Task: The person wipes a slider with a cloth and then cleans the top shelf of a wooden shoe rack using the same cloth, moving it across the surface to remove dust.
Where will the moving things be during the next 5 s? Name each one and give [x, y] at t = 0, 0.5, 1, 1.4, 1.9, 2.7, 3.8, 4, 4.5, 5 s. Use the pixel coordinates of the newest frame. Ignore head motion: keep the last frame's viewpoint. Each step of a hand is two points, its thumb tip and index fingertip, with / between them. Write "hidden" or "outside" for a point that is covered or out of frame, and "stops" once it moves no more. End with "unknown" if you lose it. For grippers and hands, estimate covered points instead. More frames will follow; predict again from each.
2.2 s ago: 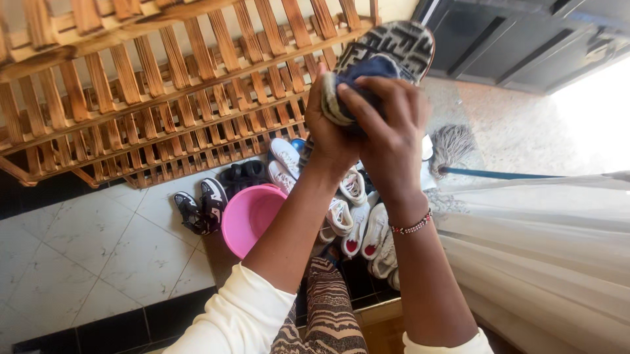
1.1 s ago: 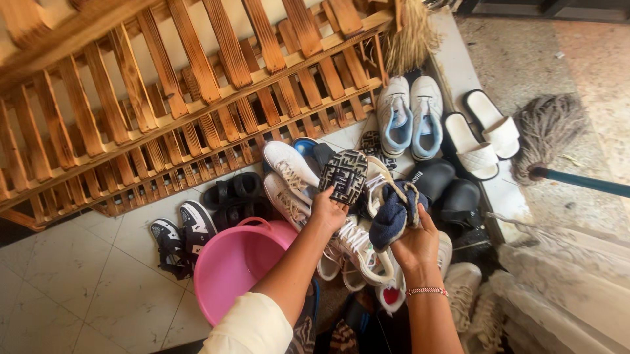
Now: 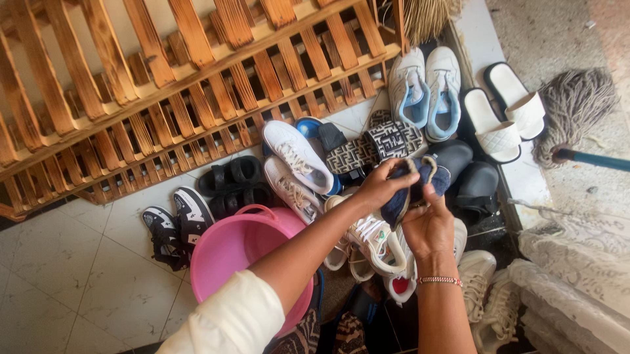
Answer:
dark blue cloth with cream edging: [411, 189] [423, 205] [427, 239] [458, 234] hidden hidden outside outside outside outside
left hand: [414, 176]/[410, 167] [381, 183]/[383, 171] [400, 219]/[399, 185] outside/[488, 287] unknown
right hand: [429, 187]/[426, 171] [481, 202]/[468, 190] [536, 240]/[473, 173] [448, 240]/[444, 184] unknown

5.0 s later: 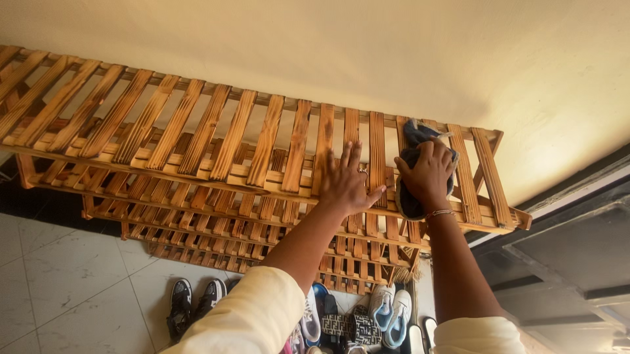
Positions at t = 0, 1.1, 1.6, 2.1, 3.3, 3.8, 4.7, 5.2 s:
dark blue cloth with cream edging: [421, 167] [394, 133] [431, 127] [472, 142] [472, 185] [401, 175] [431, 189] [427, 192]
left hand: [383, 189]/[356, 183] [386, 189]/[355, 193] [385, 189]/[355, 187] [382, 192]/[351, 189] [378, 184]/[350, 177] [375, 186]/[351, 174] [373, 184]/[348, 172] [371, 183]/[346, 173]
right hand: [405, 157]/[429, 148] [372, 127]/[379, 114] [440, 102]/[446, 107] [508, 123]/[501, 130] [457, 184]/[472, 191] [380, 185]/[399, 170] [409, 191]/[422, 186] [398, 193]/[405, 180]

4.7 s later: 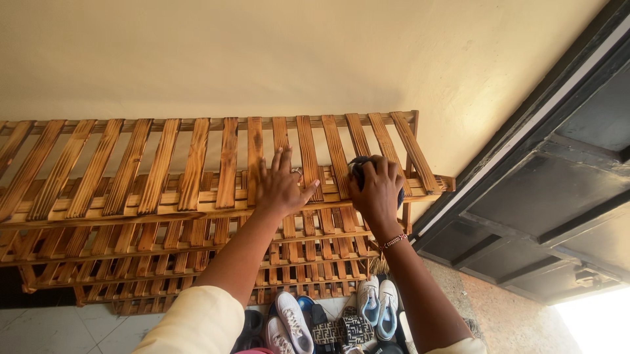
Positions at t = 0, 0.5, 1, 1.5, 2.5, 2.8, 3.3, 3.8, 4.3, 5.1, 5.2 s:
dark blue cloth with cream edging: [370, 174] [365, 177] [415, 166] [431, 155] [358, 115] [362, 102] [320, 108] [299, 156] [316, 160] [309, 169] [306, 168]
left hand: [318, 182]/[295, 177] [316, 182]/[294, 178] [315, 180]/[294, 179] [315, 178]/[293, 179] [318, 175]/[297, 179] [318, 173]/[297, 175] [319, 174]/[294, 186] [317, 176]/[305, 152] [290, 156]/[283, 139] [281, 159]/[277, 162] [279, 160]/[278, 168]
right hand: [351, 180]/[362, 173] [339, 185]/[342, 171] [421, 164]/[426, 160] [434, 137]/[439, 145] [338, 111]/[345, 99] [343, 92]/[352, 90] [314, 102]/[321, 102] [315, 158]/[312, 144] [317, 171]/[326, 161] [303, 181]/[314, 166] [302, 182]/[315, 167]

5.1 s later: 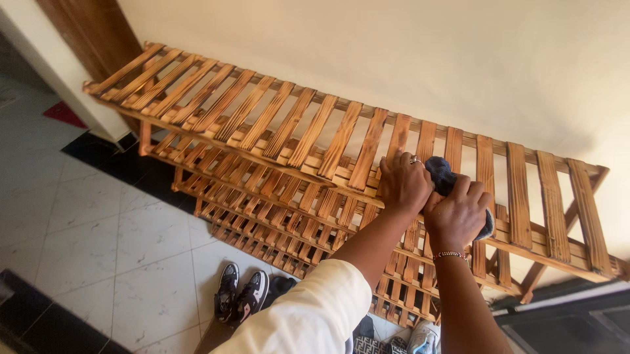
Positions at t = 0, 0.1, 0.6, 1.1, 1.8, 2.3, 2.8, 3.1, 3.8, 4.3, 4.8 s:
dark blue cloth with cream edging: [451, 187] [447, 185] [442, 178] [447, 183] [411, 157] [394, 145] [386, 151] [390, 150] [416, 114] [367, 106] [437, 116]
left hand: [425, 167]/[416, 167] [421, 167]/[415, 173] [408, 164]/[404, 144] [362, 146]/[349, 114] [358, 141]/[346, 112] [358, 135]/[345, 109] [361, 143]/[348, 115] [361, 144]/[350, 112] [364, 139]/[349, 110] stops
right hand: [440, 195]/[457, 187] [437, 196]/[456, 187] [436, 180]/[458, 178] [440, 187]/[463, 182] [401, 155]/[421, 155] [386, 135]/[401, 142] [377, 147]/[392, 141] [375, 145]/[388, 138] [420, 105]/[434, 94] [349, 106]/[350, 91] [443, 107]/[451, 108]

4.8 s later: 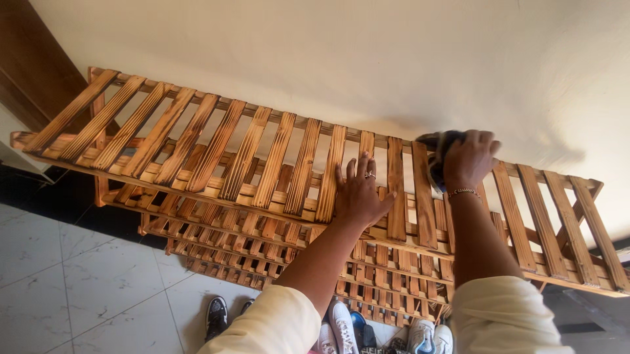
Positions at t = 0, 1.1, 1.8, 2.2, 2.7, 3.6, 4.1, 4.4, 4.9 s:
dark blue cloth with cream edging: [448, 154] [392, 189] [393, 217] [430, 221] [441, 203] [479, 240] [517, 229] [422, 206] [399, 192]
left hand: [394, 193]/[368, 160] [396, 190]/[373, 167] [393, 193]/[365, 165] [375, 194]/[366, 162] stops
right hand: [454, 146]/[460, 145] [400, 187]/[403, 184] [386, 230]/[396, 214] [441, 198]/[473, 182] [441, 202]/[449, 201] [486, 241]/[495, 243] [513, 221]/[525, 227] [413, 218]/[424, 205] [391, 194]/[401, 191]

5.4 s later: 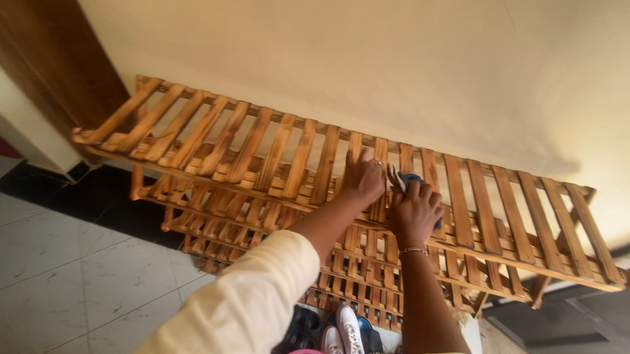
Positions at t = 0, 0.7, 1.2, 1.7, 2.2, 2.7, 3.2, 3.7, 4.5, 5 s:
dark blue cloth with cream edging: [411, 190] [412, 190] [376, 182] [315, 187] [303, 184] [337, 152] [315, 140] [343, 120] [370, 117] [301, 115]
left hand: [371, 179]/[367, 187] [274, 158]/[259, 134] [276, 160]/[263, 135] [276, 162]/[260, 135] [280, 161]/[263, 138] [281, 161]/[265, 137] [280, 162]/[267, 138] [282, 158]/[269, 136] [290, 152]/[277, 130] [289, 155]/[274, 137]
right hand: [400, 192]/[409, 191] [402, 192]/[414, 187] [362, 195]/[372, 184] [292, 205]/[308, 188] [316, 193]/[302, 165] [336, 150]/[341, 140] [305, 147]/[308, 134] [338, 130]/[339, 111] [371, 118]/[372, 114] [294, 113]/[298, 112]

